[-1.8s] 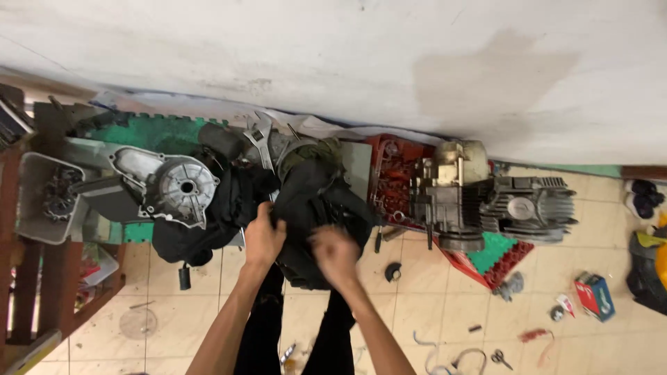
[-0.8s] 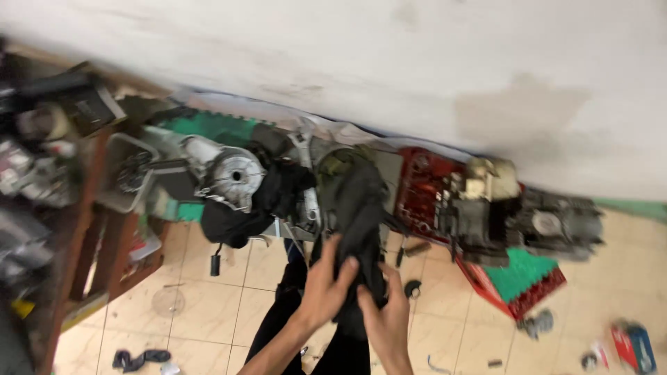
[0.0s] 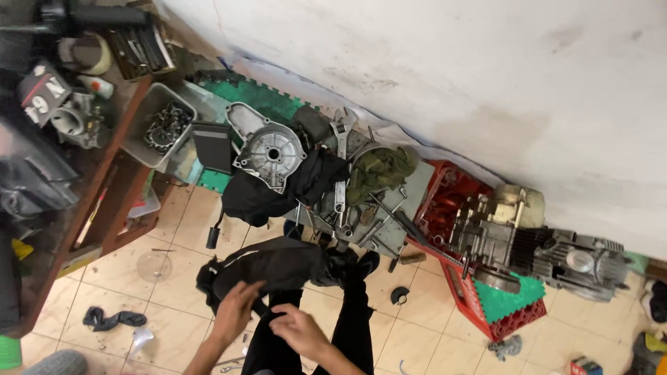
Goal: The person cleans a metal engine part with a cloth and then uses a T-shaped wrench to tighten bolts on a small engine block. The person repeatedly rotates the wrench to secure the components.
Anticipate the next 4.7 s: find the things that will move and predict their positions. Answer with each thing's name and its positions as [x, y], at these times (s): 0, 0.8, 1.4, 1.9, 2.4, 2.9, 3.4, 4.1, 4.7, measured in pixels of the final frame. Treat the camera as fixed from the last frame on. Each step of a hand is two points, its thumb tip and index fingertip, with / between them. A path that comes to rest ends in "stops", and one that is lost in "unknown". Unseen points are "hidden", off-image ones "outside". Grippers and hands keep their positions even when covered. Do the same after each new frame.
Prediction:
black fabric bag: [261, 271] [273, 234] [316, 230] hidden hidden hidden hidden hidden hidden
olive green cloth: [379, 172] [379, 172] [379, 172] [392, 176] [440, 189] [425, 177] [410, 180] [379, 194] [396, 196]
round clear plastic bowl: [360, 158] [360, 158] [360, 158] [391, 157] [456, 190] [443, 180] [441, 184] [444, 203] [402, 179]
left hand: [255, 297]/[265, 280] [284, 242]/[288, 235] [343, 305]/[341, 306] [359, 174]/[358, 168] [395, 245]/[399, 241] [391, 216]/[391, 211] [391, 188]/[389, 173] [383, 204]/[375, 190] [399, 182]/[391, 153]
right hand: [274, 327]/[274, 308] [319, 249]/[320, 247] [382, 191]/[406, 170] [411, 183]/[421, 174] [439, 211]/[449, 213] [434, 196]/[438, 202] [408, 208]/[404, 209] [412, 200]/[428, 194] [370, 211]/[370, 204]

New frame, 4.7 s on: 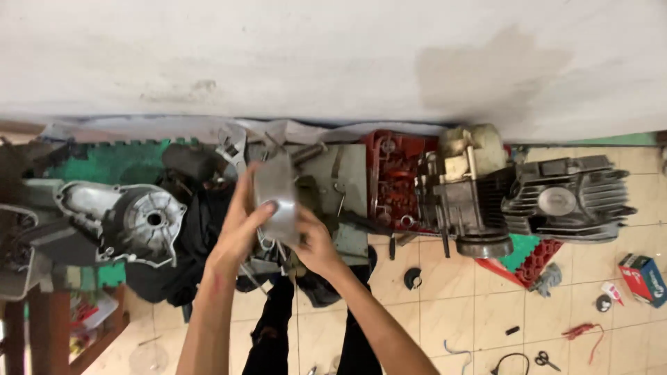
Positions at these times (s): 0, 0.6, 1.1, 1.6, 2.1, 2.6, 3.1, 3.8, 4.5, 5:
olive green cloth: [311, 208] [308, 221] [309, 232] [273, 328] [366, 260] [356, 230] [330, 263] [152, 215] [170, 138] [189, 169]
round clear plastic bowl: [276, 200] [275, 212] [285, 212] [318, 187] [397, 207] [363, 173] [347, 181] stops
left hand: [263, 211]/[262, 168] [240, 208]/[270, 196] [256, 214]/[278, 188] [279, 174]/[312, 167] [343, 219]/[344, 196] [324, 235]/[327, 206] [312, 244]/[318, 234] [140, 228]/[127, 189] [199, 190]/[212, 163] [255, 228]/[248, 199]
right hand: [284, 241]/[276, 236] [325, 220]/[329, 208] [283, 254]/[287, 259] [314, 319]/[307, 301] [406, 240]/[396, 239] [373, 201]/[364, 207] [323, 238]/[324, 241] [320, 239]/[322, 226] [323, 227]/[327, 220] [318, 235]/[322, 230]

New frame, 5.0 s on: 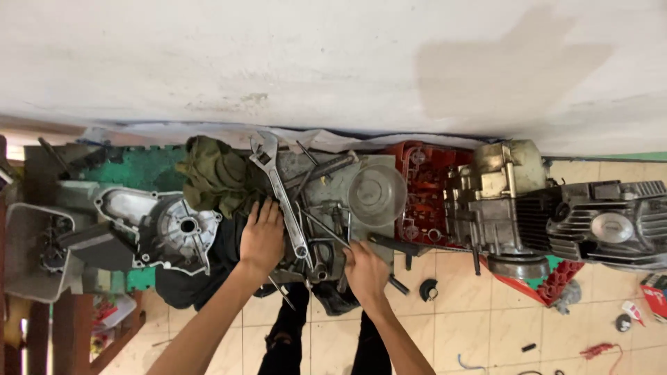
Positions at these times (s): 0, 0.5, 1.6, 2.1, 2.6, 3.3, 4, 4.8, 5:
dark T-shaped socket wrench: [328, 231] [345, 202] hidden hidden hidden hidden hidden hidden hidden
left hand: [286, 240]/[278, 210] [308, 241]/[305, 223] outside outside unknown
right hand: [348, 250]/[351, 244] [369, 263]/[373, 254] outside outside unknown

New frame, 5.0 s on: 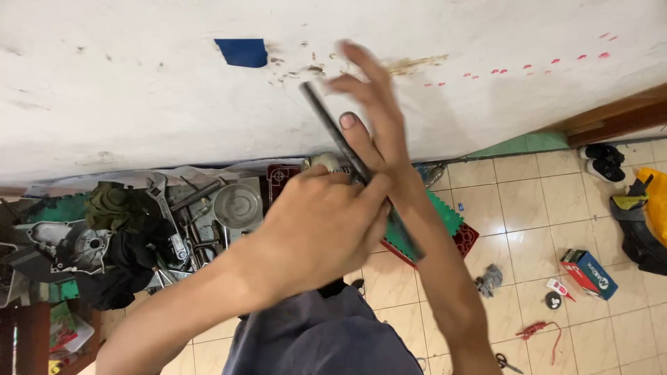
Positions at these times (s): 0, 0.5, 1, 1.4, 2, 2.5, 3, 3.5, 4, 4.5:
dark T-shaped socket wrench: [362, 172] [373, 178] [374, 173] [363, 173] [377, 168] [374, 174] [375, 173] [360, 146] [384, 192] [379, 187]
left hand: [381, 214]/[373, 197] [350, 183]/[339, 163] [357, 196]/[365, 177] [370, 196]/[361, 175] [363, 193]/[376, 173] [369, 191]/[368, 172] [368, 197]/[374, 183] [365, 181]/[370, 186] [376, 208]/[371, 212] [371, 203]/[371, 210]
right hand: [353, 125]/[326, 105] [346, 195]/[357, 178] [356, 194]/[359, 187] [349, 200]/[356, 188] [359, 194]/[357, 188] [402, 207]/[406, 200] [391, 246]/[392, 201] [450, 215]/[453, 202] [363, 120]/[368, 95] [370, 267]/[396, 206]

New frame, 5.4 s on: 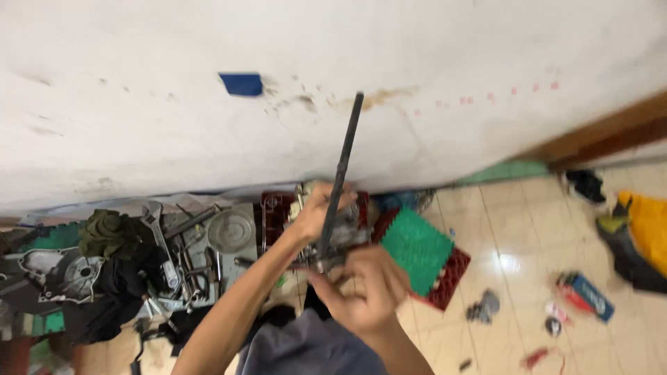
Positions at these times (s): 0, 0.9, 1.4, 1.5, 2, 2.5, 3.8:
dark T-shaped socket wrench: [340, 177] [339, 178] [354, 176] [360, 174] [351, 179] [359, 176] [360, 189]
left hand: [353, 197]/[339, 212] [340, 219]/[343, 192] [314, 201]/[331, 160] [319, 231]/[329, 207] [323, 212]/[323, 195] [339, 215]/[347, 193] [344, 216]/[345, 203]
right hand: [309, 273]/[340, 267] [337, 204]/[348, 193] [345, 196]/[353, 187] [347, 195]/[353, 185] [344, 195]/[351, 187] [355, 197]/[352, 183] [342, 207]/[351, 192]

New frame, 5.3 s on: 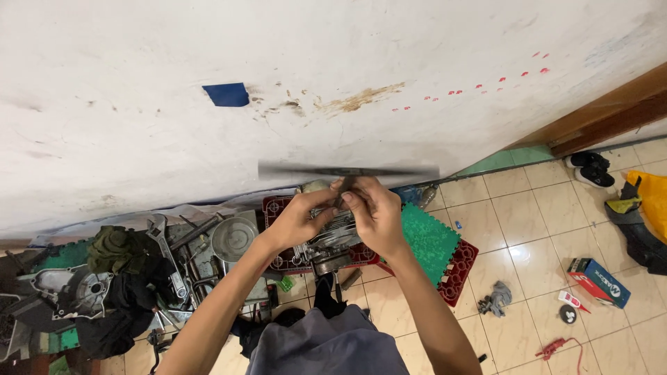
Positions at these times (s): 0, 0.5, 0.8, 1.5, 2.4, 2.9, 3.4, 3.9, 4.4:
dark T-shaped socket wrench: [349, 172] [351, 179] [355, 178] [353, 181] [354, 169] [354, 169] [362, 175] [360, 175] [346, 172]
right hand: [346, 194]/[343, 183] [337, 197]/[344, 183] [347, 194]/[344, 174] [349, 202]/[346, 188] [350, 187]/[379, 174] [353, 184]/[355, 157] [352, 180]/[378, 152] [349, 186]/[392, 166] [359, 183]/[366, 166]

